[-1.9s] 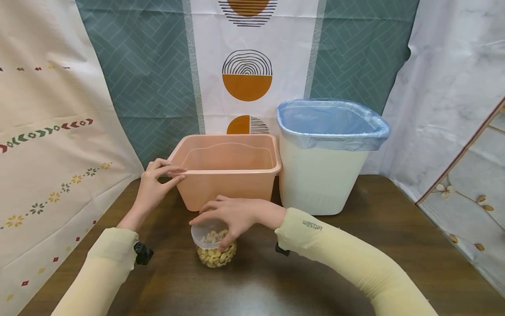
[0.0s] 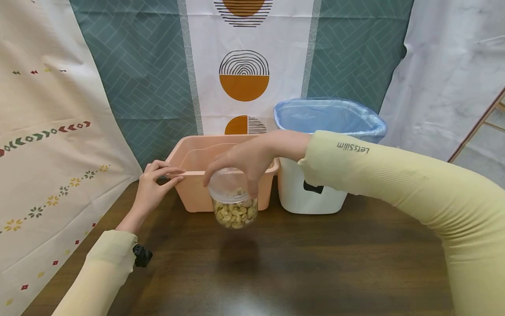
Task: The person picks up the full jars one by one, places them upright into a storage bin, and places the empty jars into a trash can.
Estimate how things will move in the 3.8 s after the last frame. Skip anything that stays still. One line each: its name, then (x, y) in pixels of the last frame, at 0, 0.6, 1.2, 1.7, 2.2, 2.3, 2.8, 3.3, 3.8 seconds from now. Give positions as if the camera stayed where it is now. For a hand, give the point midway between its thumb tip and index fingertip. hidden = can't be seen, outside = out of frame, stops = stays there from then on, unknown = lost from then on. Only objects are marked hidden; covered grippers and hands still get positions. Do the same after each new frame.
clear plastic jar of cashews: (234, 199) (235, 168) (232, 141) (236, 127) (238, 131) (238, 132) (236, 151) (237, 156) (237, 160)
right hand: (226, 194) (228, 161) (226, 133) (229, 120) (230, 123) (230, 125) (229, 148) (231, 156) (232, 160)

